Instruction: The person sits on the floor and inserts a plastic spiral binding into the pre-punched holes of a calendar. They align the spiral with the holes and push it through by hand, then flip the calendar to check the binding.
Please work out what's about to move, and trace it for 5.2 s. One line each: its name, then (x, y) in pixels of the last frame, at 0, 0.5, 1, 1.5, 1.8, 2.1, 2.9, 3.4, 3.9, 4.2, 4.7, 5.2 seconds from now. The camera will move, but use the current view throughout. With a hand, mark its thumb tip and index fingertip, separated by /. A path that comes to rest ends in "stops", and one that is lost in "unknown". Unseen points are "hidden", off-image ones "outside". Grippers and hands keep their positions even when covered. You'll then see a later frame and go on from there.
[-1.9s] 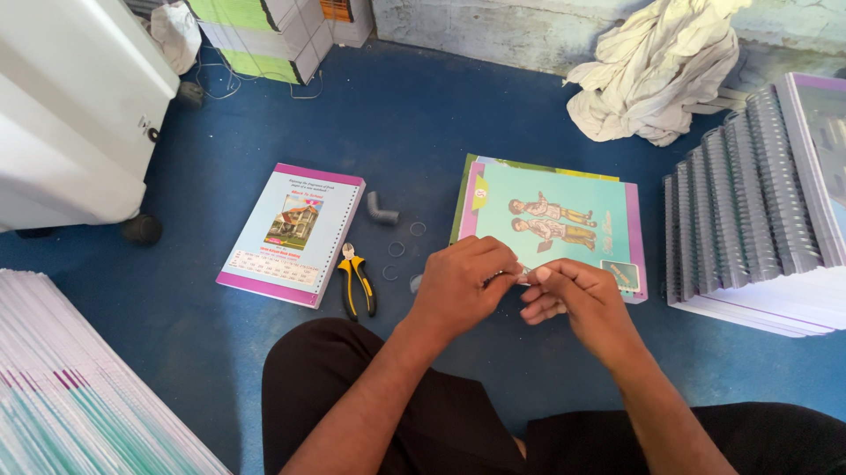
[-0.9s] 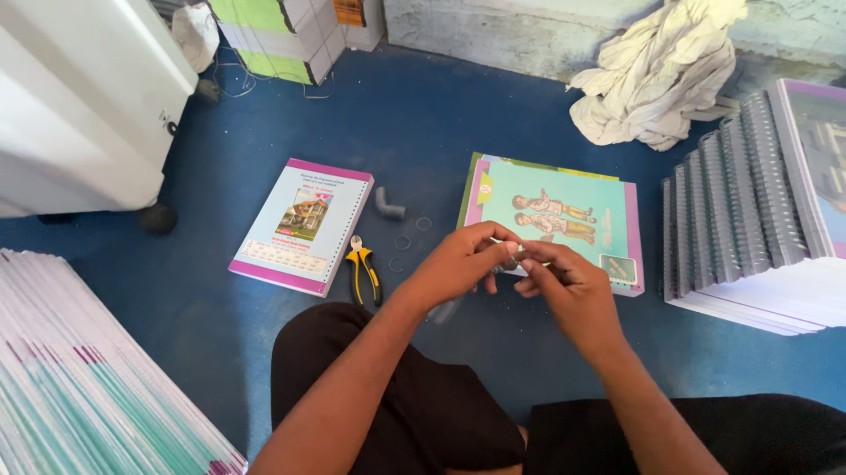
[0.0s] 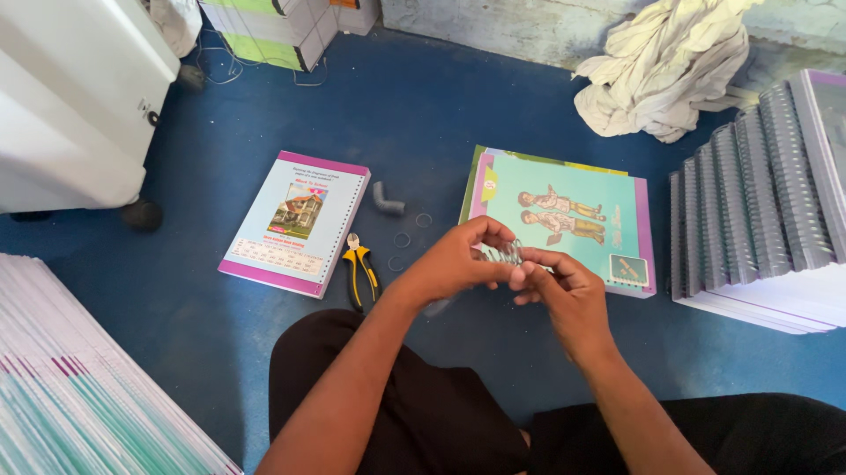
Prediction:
clear plastic spiral coil: (494, 256) (463, 259) (453, 262) (453, 262) (450, 267) (447, 268) (436, 283) (435, 283) (434, 275) (425, 277) (442, 266) (450, 262)
left hand: (518, 269)/(516, 238) (465, 267)/(467, 251) (449, 262)/(446, 261) (449, 256)/(444, 265) (448, 253)/(444, 266) (450, 251)/(442, 269) (461, 245)/(455, 259) (462, 245)/(455, 263) (458, 228)/(448, 249) (456, 261)/(440, 259) (451, 242)/(439, 266) (458, 243)/(436, 266)
right hand: (528, 264)/(520, 253) (480, 275)/(471, 270) (461, 273)/(452, 269) (459, 271)/(450, 269) (458, 270)/(448, 274) (459, 270)/(448, 274) (473, 260)/(458, 274) (453, 284)/(451, 275) (450, 283)/(447, 275) (462, 275)/(455, 270) (458, 268)/(449, 265) (463, 267)/(452, 270)

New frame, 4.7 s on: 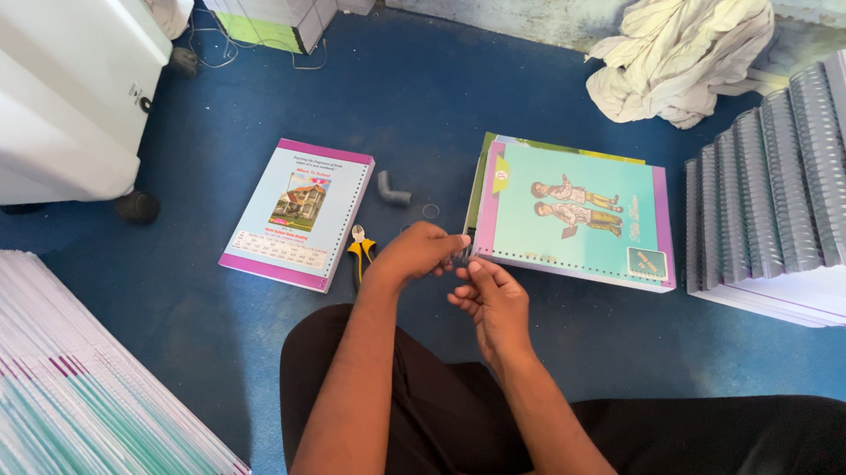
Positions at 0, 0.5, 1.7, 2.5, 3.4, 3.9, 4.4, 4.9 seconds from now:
left hand: (467, 237)/(453, 261) (474, 237)/(450, 261) (481, 232)/(474, 258) stops
right hand: (474, 264)/(464, 260) (480, 263)/(468, 266) (485, 258)/(461, 260) (484, 255)/(465, 263) (484, 252)/(464, 258) (484, 253)/(467, 255) (487, 246)/(471, 256) (483, 245)/(468, 260)

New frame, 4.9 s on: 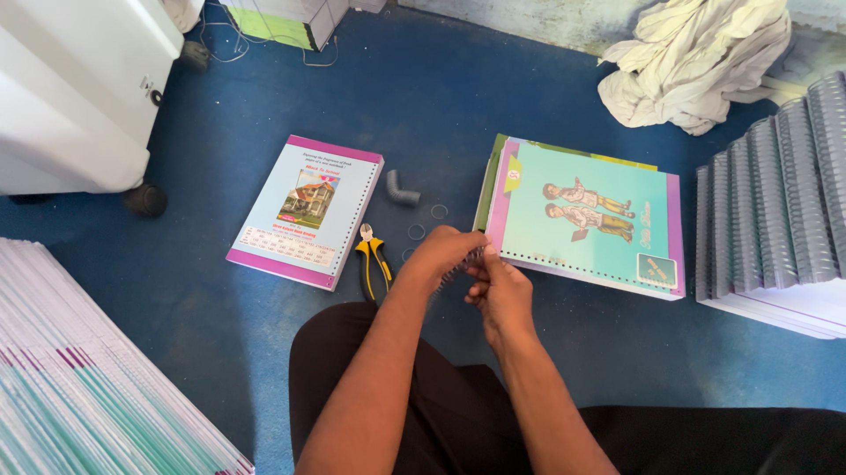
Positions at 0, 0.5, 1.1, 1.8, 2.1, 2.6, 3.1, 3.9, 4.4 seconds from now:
left hand: (484, 237)/(482, 256) (489, 235)/(491, 252) (491, 238)/(492, 253) (490, 240)/(489, 256) (490, 239)/(490, 256) (489, 240)/(489, 253) (489, 239)/(489, 252) (484, 241)/(485, 250) (493, 264)/(492, 260)
right hand: (491, 248)/(475, 262) (499, 252)/(467, 273) (501, 246)/(474, 267) (505, 245)/(474, 274) (504, 248)/(479, 270) (503, 249)/(482, 268) (502, 249)/(472, 267) (497, 253)/(477, 276) (501, 241)/(487, 285)

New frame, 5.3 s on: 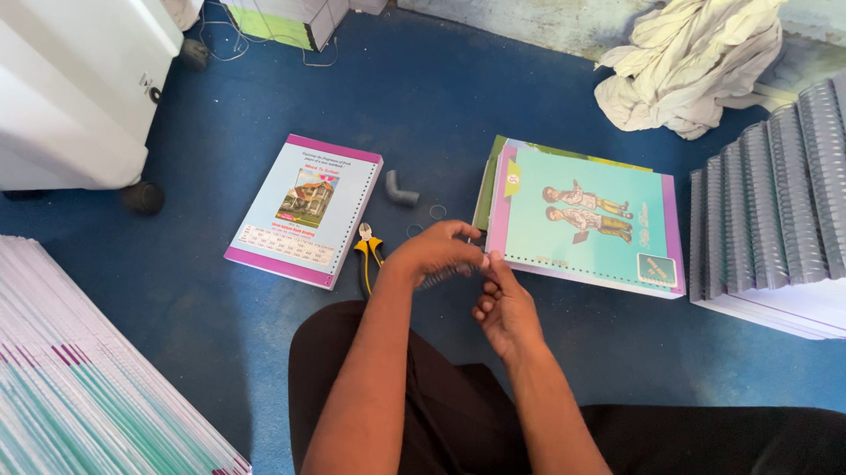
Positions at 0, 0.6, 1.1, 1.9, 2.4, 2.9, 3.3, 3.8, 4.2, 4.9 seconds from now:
left hand: (479, 262)/(474, 237) (473, 241)/(472, 253) (477, 268)/(475, 240) (480, 263)/(477, 239) (482, 266)/(476, 237) (490, 261)/(476, 232) (495, 256)/(480, 243) (489, 264)/(476, 234) (492, 252)/(482, 249) (484, 253)/(480, 242)

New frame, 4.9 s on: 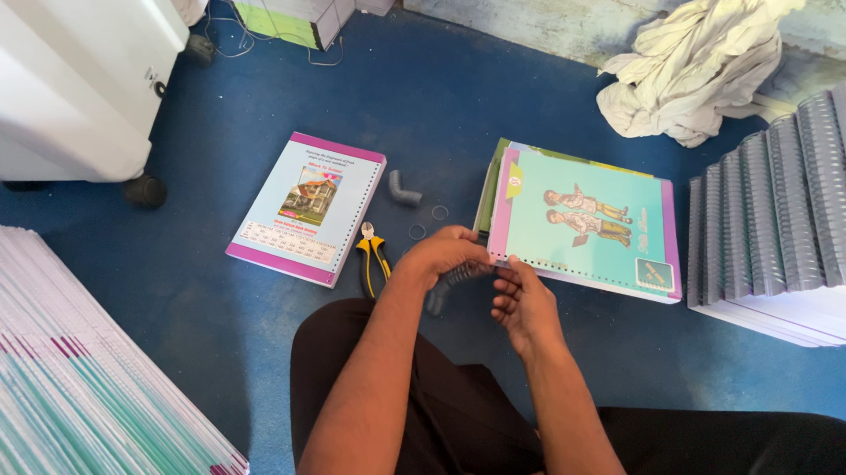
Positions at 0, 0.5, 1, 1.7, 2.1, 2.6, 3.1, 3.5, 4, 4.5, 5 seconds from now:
left hand: (487, 257)/(482, 246) (488, 259)/(474, 234) (490, 259)/(484, 249) (488, 260)/(476, 236) (489, 254)/(485, 249) (490, 248)/(486, 250) (493, 248)/(485, 250) (491, 256)/(481, 244) (489, 257)/(482, 237) (490, 250)/(483, 257) (497, 238)/(494, 255)
right hand: (512, 258)/(498, 275) (505, 264)/(490, 266) (508, 263)/(496, 270) (503, 262)/(495, 272) (502, 272)/(489, 268) (501, 269)/(494, 275) (503, 259)/(491, 274) (505, 250)/(487, 273) (504, 257)/(494, 266) (499, 254)/(491, 266) (505, 249)/(491, 268)

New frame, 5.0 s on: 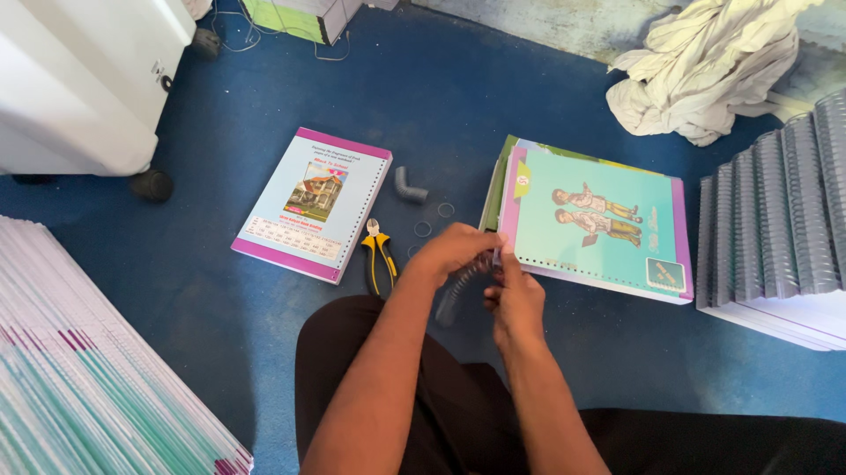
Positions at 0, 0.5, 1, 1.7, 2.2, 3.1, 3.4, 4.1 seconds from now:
clear plastic spiral coil: (464, 277) (465, 269) (460, 273) (447, 282) (441, 281) hidden hidden (442, 234)
teal punched calendar with two children on the cover: (598, 219) (596, 217) (595, 217) (596, 221) (591, 223) (566, 220) stops
left hand: (502, 237)/(499, 254) (500, 233)/(501, 246) (498, 235)/(497, 252) (493, 264)/(489, 248) (489, 257)/(486, 239) (469, 222)/(460, 240) (463, 216)/(453, 235) (488, 196)/(484, 197)
right hand: (510, 249)/(496, 267) (509, 250)/(493, 258) (508, 245)/(488, 261) (507, 242)/(496, 264) (508, 254)/(494, 263) (609, 273)/(592, 275) (653, 277)/(638, 274) (643, 238)/(635, 255)

